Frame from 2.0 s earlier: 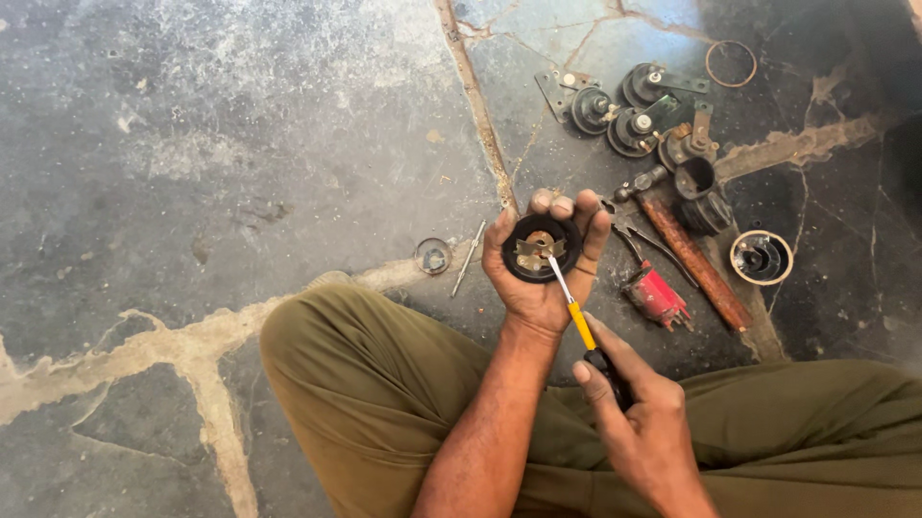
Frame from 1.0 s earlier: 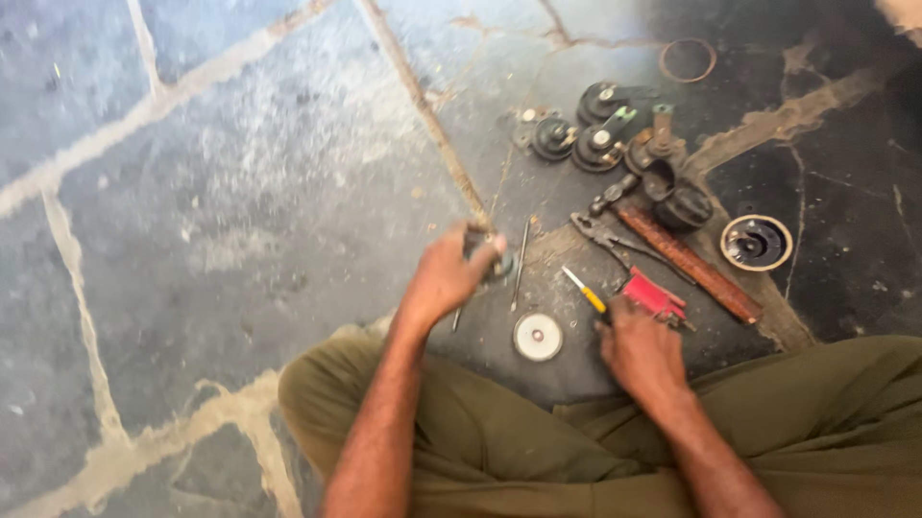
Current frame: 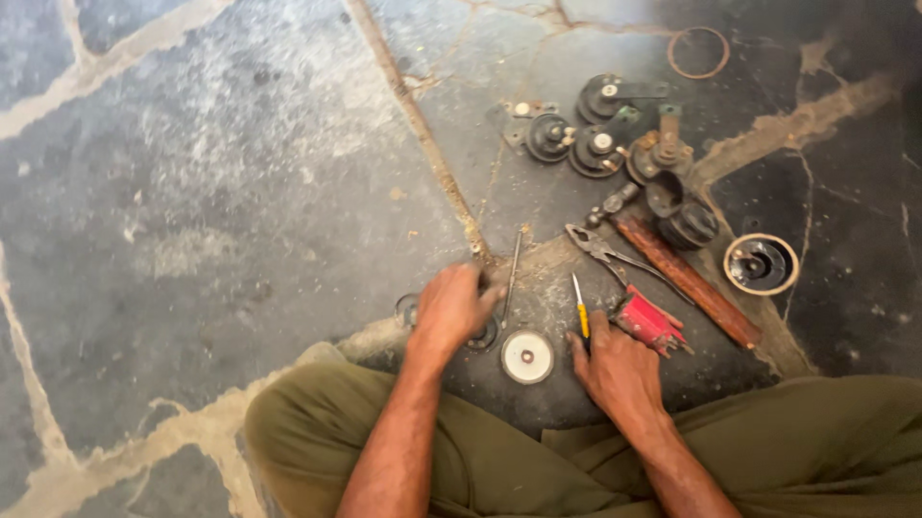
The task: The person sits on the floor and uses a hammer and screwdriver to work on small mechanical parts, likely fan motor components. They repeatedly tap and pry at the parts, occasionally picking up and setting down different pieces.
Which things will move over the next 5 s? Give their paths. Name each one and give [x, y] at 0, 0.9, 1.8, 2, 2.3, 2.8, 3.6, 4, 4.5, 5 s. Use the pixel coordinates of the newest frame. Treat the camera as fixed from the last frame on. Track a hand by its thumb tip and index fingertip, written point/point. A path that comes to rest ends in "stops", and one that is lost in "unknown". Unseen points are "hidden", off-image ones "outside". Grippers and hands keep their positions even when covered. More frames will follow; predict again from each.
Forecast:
yellow and black screwdriver: [583, 319] [566, 320] [622, 372] [587, 358] [581, 353] [570, 345] [658, 305] [572, 344] [543, 358] [517, 359]
round black horn unit: [549, 137] [542, 163] [536, 280] [549, 289] [545, 294] [557, 296] [579, 324] [588, 329] stops
black horn unit with bracket: [596, 150] [596, 150] [596, 150] [596, 150] [596, 150] [596, 150] [596, 150] [595, 206] [570, 205] [483, 305]
left hand: [502, 295]/[484, 288] [548, 190]/[549, 142] [492, 278]/[531, 242] [504, 285]/[544, 249] [505, 285]/[544, 253] [529, 294]/[548, 255] [589, 323]/[574, 296] [584, 193]/[568, 165] [564, 199]/[543, 186] [457, 297]/[446, 308]
right hand: [572, 338]/[597, 331] [573, 349]/[576, 335] [605, 371]/[612, 350] [574, 368]/[577, 351] [578, 365]/[577, 350] [572, 357]/[568, 354] [661, 315]/[636, 329] [570, 358]/[576, 360] [555, 382]/[555, 365] [531, 389]/[526, 359]

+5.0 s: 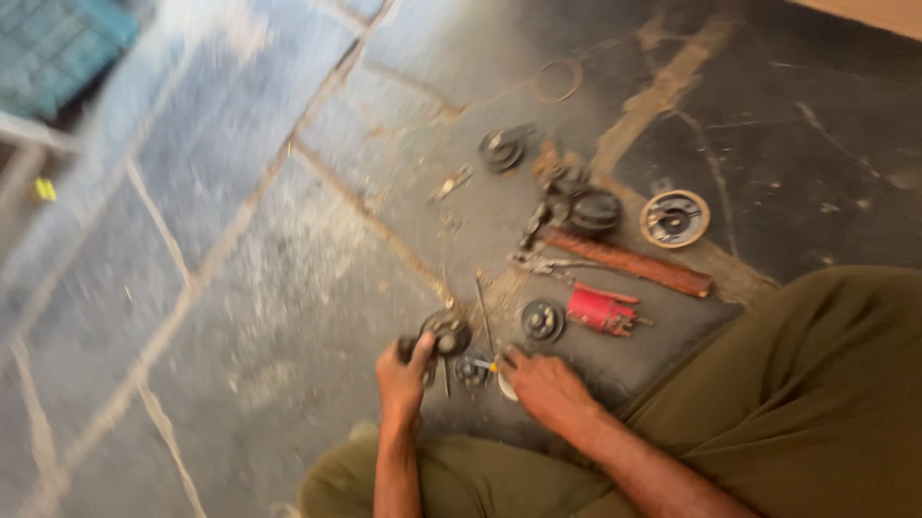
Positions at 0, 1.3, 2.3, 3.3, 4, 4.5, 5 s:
yellow and black screwdriver: [497, 367] [535, 348] hidden [529, 362] [518, 346] [534, 369] [533, 358]
black horn unit with bracket: [445, 332] [503, 362] [515, 361] [523, 359] [517, 359] [521, 370] [524, 363]
left hand: [428, 334]/[426, 346] [493, 363]/[472, 337] [517, 370]/[496, 359] [530, 378]/[520, 377] [530, 378]/[542, 387] [534, 376]/[544, 392] [534, 382]/[544, 397]
right hand: [518, 389]/[505, 365] [554, 371]/[550, 341] [503, 340]/[506, 343] [539, 377]/[539, 350] [525, 356]/[530, 343] [548, 395]/[542, 355] [540, 366]/[543, 350]

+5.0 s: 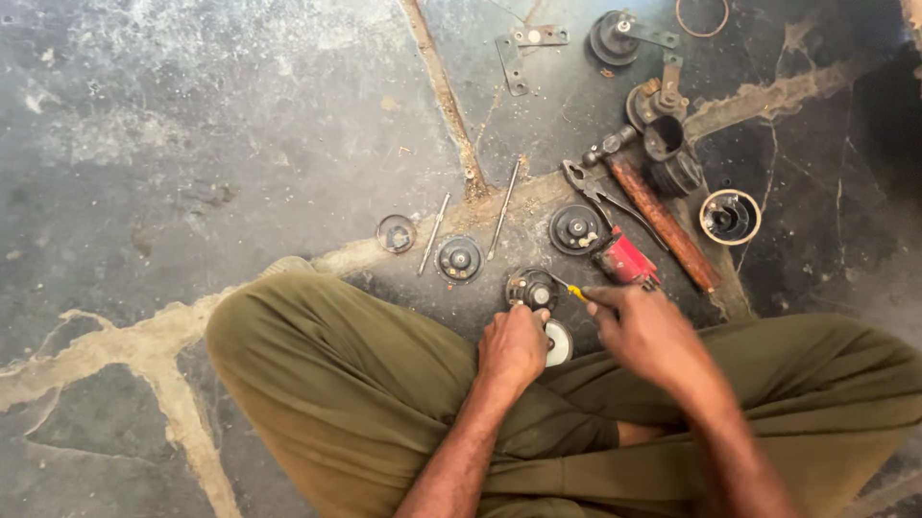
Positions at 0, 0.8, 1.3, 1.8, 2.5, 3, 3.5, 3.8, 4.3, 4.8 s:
yellow and black screwdriver: [579, 294] [566, 305] [575, 285] [573, 280] [565, 292] [579, 297] [564, 282] [564, 297] [571, 283] [568, 276]
left hand: [546, 313]/[535, 329] [549, 309]/[542, 326] [549, 312]/[541, 328] [548, 307]/[542, 325] [547, 315]/[539, 329] [548, 306]/[538, 324] [545, 306]/[536, 325] [548, 306]/[539, 326] [552, 312]/[530, 329] [547, 325]/[513, 264]
right hand: [593, 305]/[588, 290] [569, 337]/[571, 303] [586, 297]/[583, 285] [586, 289]/[582, 278] [570, 337]/[571, 305] [595, 318]/[590, 301] [581, 310]/[578, 306] [568, 334]/[569, 306] [586, 298]/[581, 286] [585, 283]/[585, 284]

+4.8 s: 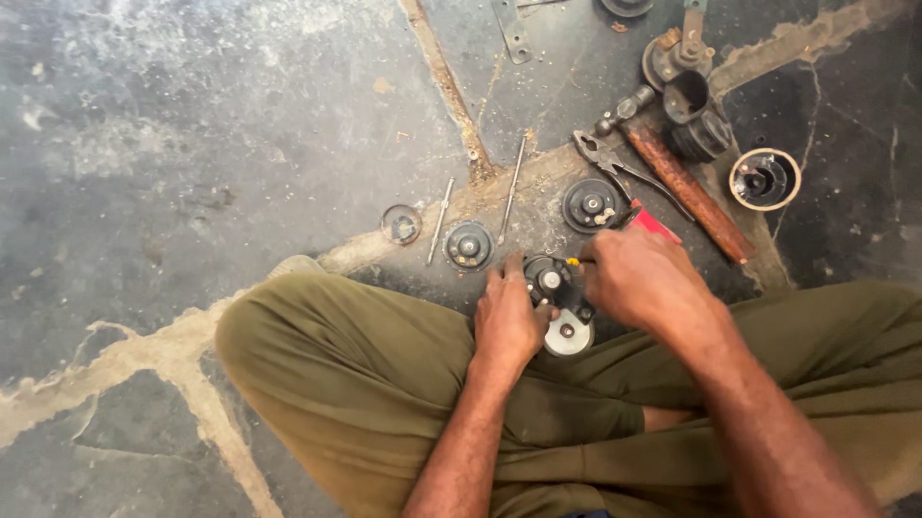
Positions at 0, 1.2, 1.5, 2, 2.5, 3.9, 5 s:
yellow and black screwdriver: [575, 262] [567, 279] [564, 277] [567, 283] [560, 281] [589, 271] [584, 255]
black horn unit with bracket: [546, 279] [535, 278] [533, 277] [537, 275] [535, 277] [537, 266] [549, 250]
left hand: [556, 313]/[517, 250] [535, 314]/[519, 240] [551, 289]/[510, 253] [547, 284]/[513, 252] [543, 284]/[508, 256] [557, 288]/[509, 240] [554, 268]/[531, 223]
right hand: [593, 270]/[594, 269] [592, 317]/[584, 301] [583, 298]/[573, 274] [585, 321]/[580, 282] [582, 326]/[576, 286] [593, 289]/[600, 266] [578, 191]/[544, 158]

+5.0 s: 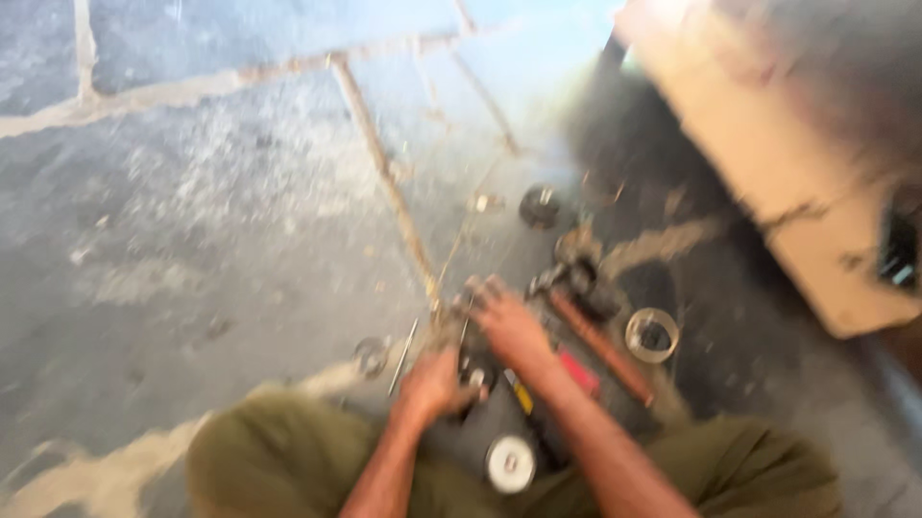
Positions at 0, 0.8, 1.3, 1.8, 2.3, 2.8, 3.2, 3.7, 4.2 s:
black horn unit with bracket: [474, 378] [474, 359] [474, 347] [453, 337] hidden hidden hidden hidden hidden
ball-peen hammer with wooden handle: [591, 337] [591, 337] [591, 337] [591, 337] [591, 337] [548, 296] [549, 299] [533, 324] [510, 322]
long dark metal rod: [465, 319] [487, 318] [523, 282] [462, 326] stops
left hand: [478, 393]/[458, 356] [476, 360]/[465, 331] [462, 349]/[464, 333] [463, 349]/[465, 315] [469, 333]/[459, 329] stops
right hand: [493, 328]/[464, 302] [510, 318]/[490, 304] [541, 287]/[539, 275] [467, 333]/[468, 322] [512, 318]/[520, 294] [547, 322]/[559, 298] [544, 322]/[559, 294] [535, 364]/[525, 307] [523, 357]/[509, 305]

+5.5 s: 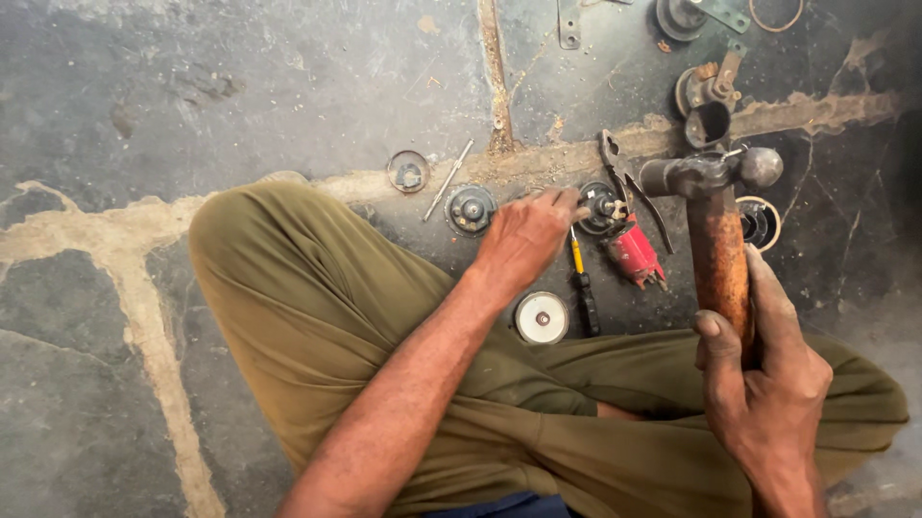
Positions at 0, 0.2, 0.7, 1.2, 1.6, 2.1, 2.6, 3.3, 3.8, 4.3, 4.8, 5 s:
black horn unit with bracket: hidden hidden [535, 202] [538, 205] hidden hidden hidden hidden [551, 223] [555, 226] [556, 224] hidden
ball-peen hammer with wooden handle: [717, 252] [716, 252] [695, 255] [764, 274] [729, 252] [774, 260] [662, 215] [706, 197] [787, 228] [621, 215] [613, 231] [592, 226]
long dark metal rod: [578, 203] [577, 201] [581, 207] [577, 213] [571, 210] [568, 210] [580, 218] [610, 222] [658, 233] [588, 236] [574, 234] hidden
left hand: [583, 214]/[568, 207] [577, 215]/[566, 201] [575, 221]/[569, 212] [567, 222]/[574, 214] [565, 220]/[558, 219] [568, 221]/[552, 219] [572, 229]/[567, 216] [535, 235]/[575, 210] [535, 232]/[566, 206] [533, 236]/[568, 203] [543, 240]/[566, 212] [568, 241]/[570, 224]
right hand: [708, 308]/[753, 252] [707, 312]/[754, 256] [689, 319]/[732, 260] [730, 328]/[803, 283] [713, 325]/[776, 266] [714, 309]/[785, 246] [609, 258]/[646, 241] [646, 217]/[685, 218] [705, 237]/[744, 235] [604, 236]/[642, 220] [607, 241]/[631, 226] [599, 245]/[620, 224]

